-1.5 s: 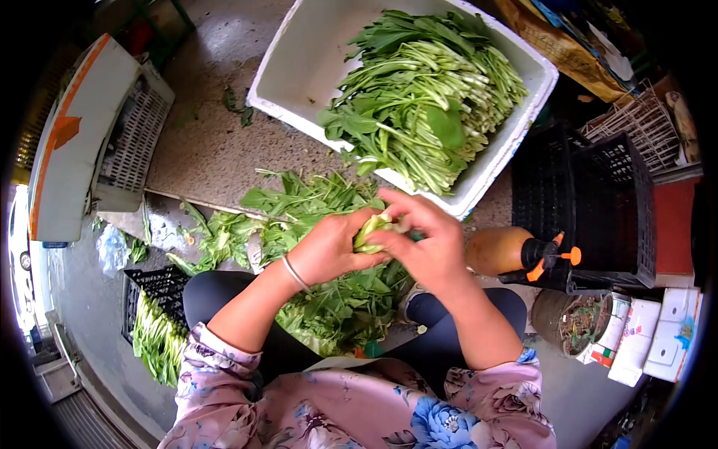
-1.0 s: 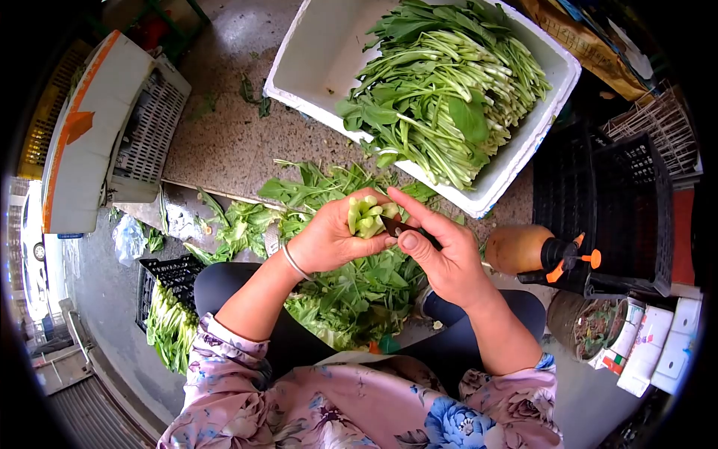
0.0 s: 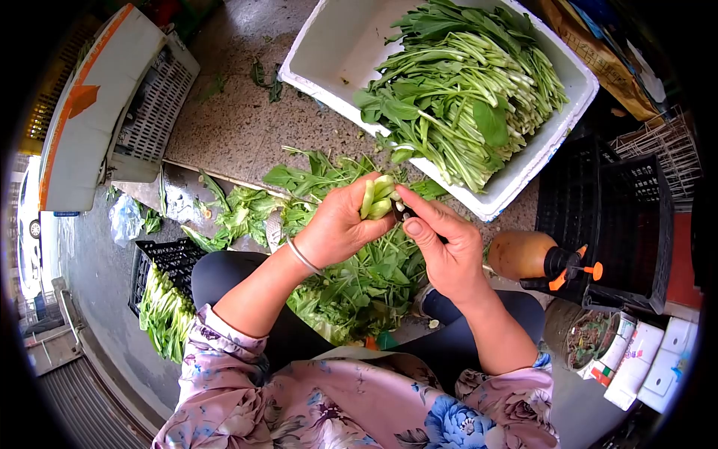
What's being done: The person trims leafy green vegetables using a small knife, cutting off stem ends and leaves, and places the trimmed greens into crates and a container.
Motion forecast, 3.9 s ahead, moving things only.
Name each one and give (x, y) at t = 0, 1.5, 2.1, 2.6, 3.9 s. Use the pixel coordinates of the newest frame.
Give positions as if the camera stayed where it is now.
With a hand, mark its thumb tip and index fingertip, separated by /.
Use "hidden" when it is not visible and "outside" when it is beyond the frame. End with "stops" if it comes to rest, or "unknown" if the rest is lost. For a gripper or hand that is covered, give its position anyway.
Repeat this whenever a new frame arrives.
small knife with green handle: (406, 212) (387, 196) (386, 191) (417, 175) hidden
bunch of leafy greens: (376, 201) (365, 188) (368, 190) (362, 183) (299, 154)
left hand: (391, 222)/(393, 200) (376, 201)/(366, 181) (369, 205)/(361, 183) (356, 202)/(349, 179) (303, 172)/(287, 154)
right hand: (404, 227)/(400, 189) (392, 210)/(384, 180) (384, 207)/(386, 170) (420, 185)/(421, 159) (452, 45)/(457, 39)

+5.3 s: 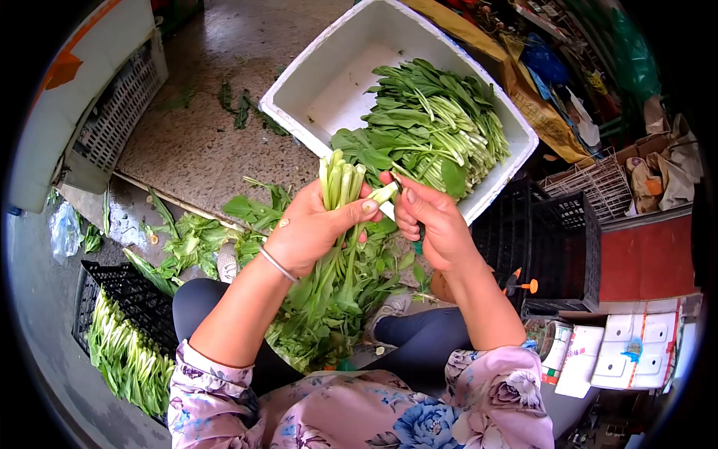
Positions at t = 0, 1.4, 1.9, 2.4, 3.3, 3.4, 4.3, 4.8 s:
small knife with green handle: (406, 202) (421, 114) (463, 142) (450, 219) hidden hidden hidden (405, 283)
bunch of leafy greens: (340, 196) (317, 176) (333, 182) (374, 218) (366, 209) (366, 208) (56, 295) (116, 348)
left hand: (373, 201)/(370, 193) (358, 187)/(346, 177) (356, 197)/(345, 178) (400, 247)/(395, 228) (388, 235)/(390, 218) (391, 232)/(395, 216) (73, 275)/(59, 269) (133, 345)/(112, 332)
right hand: (408, 192)/(385, 175) (428, 119)/(420, 115) (458, 148)/(450, 134) (420, 223)/(414, 215) (436, 207)/(439, 191) (458, 167)/(462, 170) (414, 243)/(422, 246) (389, 288)/(396, 279)

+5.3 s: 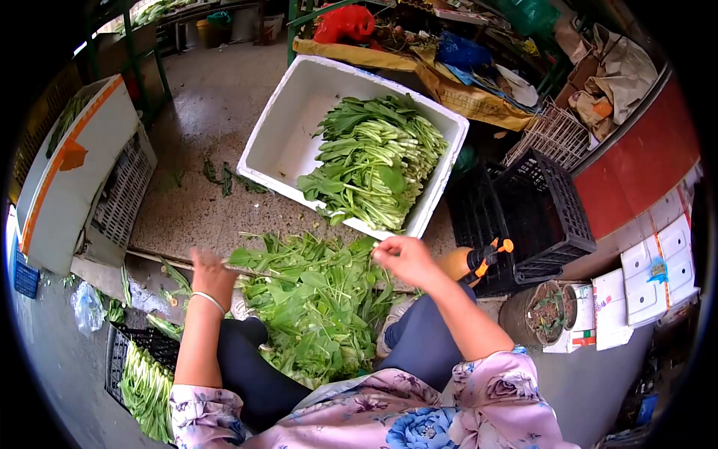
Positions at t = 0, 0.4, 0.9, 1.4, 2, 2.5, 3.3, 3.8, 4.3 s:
small knife with green handle: (374, 184) (377, 134) (374, 129) (415, 121) (450, 184) (430, 184) (418, 193) (423, 197) (428, 172)
bunch of leafy greens: hidden hidden hidden hidden hidden (402, 140) (391, 109) (367, 122) (380, 126)
left hand: (250, 291)/(248, 261) (322, 276)/(320, 246) (324, 255)/(322, 231) (335, 249)/(331, 229) (366, 152)/(366, 148) (399, 143)/(414, 136) (394, 115)/(393, 100) (378, 126)/(365, 118) (392, 136)/(373, 119)
right hand: (378, 251)/(380, 249) (379, 134)/(386, 127) (375, 134)/(382, 128) (409, 127)/(414, 117) (444, 164)/(444, 162) (434, 164)/(432, 162) (422, 165)/(420, 165) (424, 168)/(421, 169) (421, 164)/(419, 161)

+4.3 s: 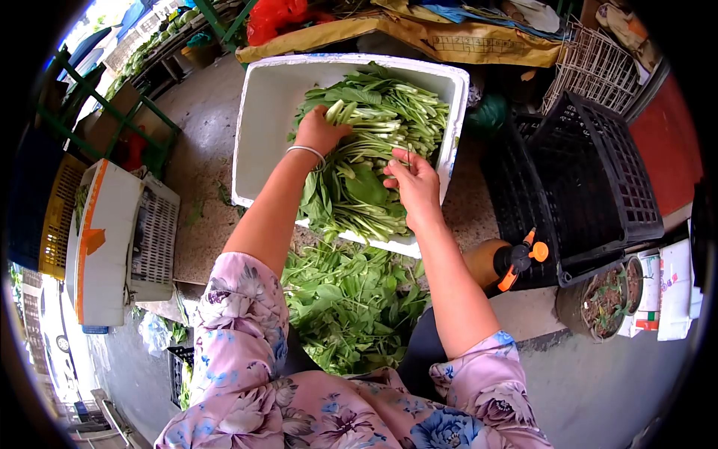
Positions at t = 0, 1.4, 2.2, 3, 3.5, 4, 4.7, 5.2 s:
small knife with green handle: (408, 168) hidden (295, 241) (287, 243) (307, 245) (310, 239) (281, 251) (285, 255)
bunch of leafy greens: (337, 121) (234, 221) (266, 243) (275, 252) (272, 250) (287, 260) (276, 261) (279, 261)
left hand: (352, 130)/(329, 115) (237, 203)/(235, 191) (278, 239)/(285, 233) (287, 256)/(294, 249) (286, 253)/(294, 245) (298, 267)/(301, 251) (291, 270)/(295, 273) (291, 269)/(292, 273)
right hand: (392, 161)/(394, 154) (386, 142)/(400, 143) (286, 247)/(286, 223) (285, 246)/(280, 229) (290, 250)/(291, 235) (293, 250)/(288, 242) (285, 258)/(277, 240) (279, 267)/(273, 244)

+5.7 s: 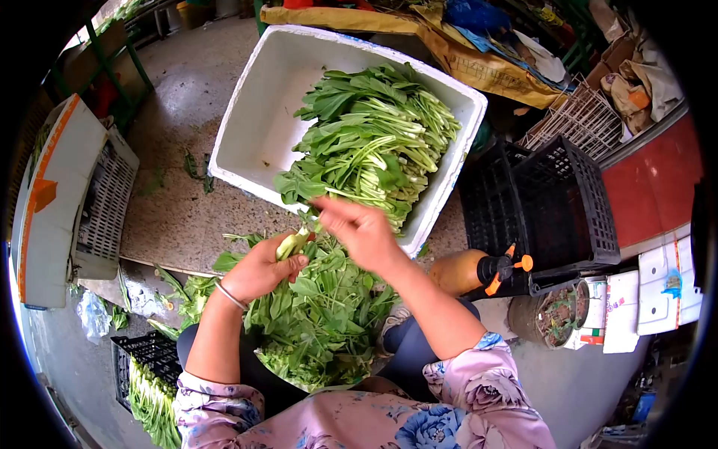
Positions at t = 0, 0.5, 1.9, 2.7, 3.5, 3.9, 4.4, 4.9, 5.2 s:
small knife with green handle: (317, 210) (383, 174) (359, 233) hidden (353, 243) (330, 251) (365, 229) (441, 159) (370, 246)
bunch of leafy greens: (292, 246) (266, 218) (297, 244) (283, 234) (295, 248) (286, 243) (284, 243) (266, 233) (294, 251)
left hand: (308, 259)/(307, 257) (290, 223)/(285, 216) (325, 259)/(317, 245) (305, 230)/(308, 226) (313, 257)/(303, 244) (312, 254)/(305, 245) (311, 251)/(304, 245) (289, 230)/(288, 228) (323, 269)/(310, 255)
right hand: (329, 210)/(321, 192) (353, 167)/(360, 166) (334, 239)/(332, 241) (431, 161)/(440, 159) (326, 252)/(325, 238) (333, 256)/(321, 238) (367, 225)/(358, 216) (410, 153)/(413, 151) (341, 249)/(343, 242)

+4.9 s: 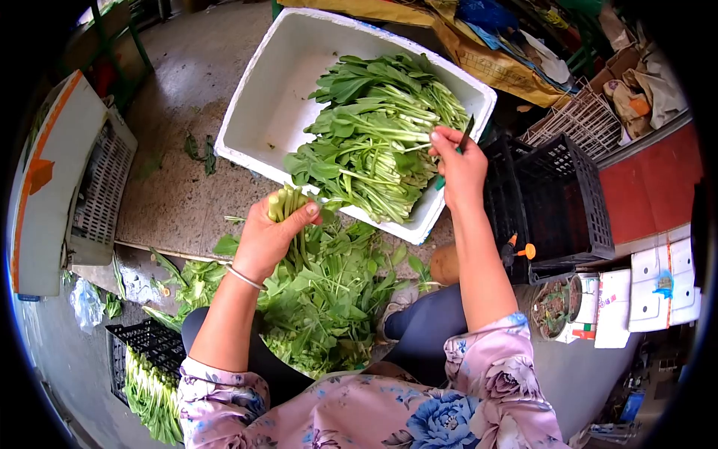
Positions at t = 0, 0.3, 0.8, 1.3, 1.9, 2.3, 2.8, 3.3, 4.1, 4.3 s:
small knife with green handle: (460, 146) (394, 225) (347, 228) (411, 156) (376, 209) (357, 236) (355, 222) (374, 206) (404, 178) (377, 223)
bunch of leafy greens: (288, 209) (317, 228) (313, 225) (286, 214) (274, 215) (299, 226) (299, 232) (298, 233) (294, 231) (318, 240)
left hand: (314, 206)/(311, 204) (348, 246)/(334, 232) (342, 242)/(331, 231) (305, 208)/(307, 204) (303, 229)/(296, 209) (328, 241)/(318, 222) (327, 253)/(321, 230) (324, 248)/(316, 228) (313, 233)/(307, 217) (335, 255)/(327, 241)
right hand: (431, 139)/(433, 137) (365, 227)/(366, 221) (357, 233)/(346, 219) (388, 154)/(405, 147) (352, 218)/(354, 205) (348, 232)/(337, 217) (348, 234)/(339, 216) (369, 151)/(374, 156) (382, 185)/(386, 174) (350, 226)/(350, 222)

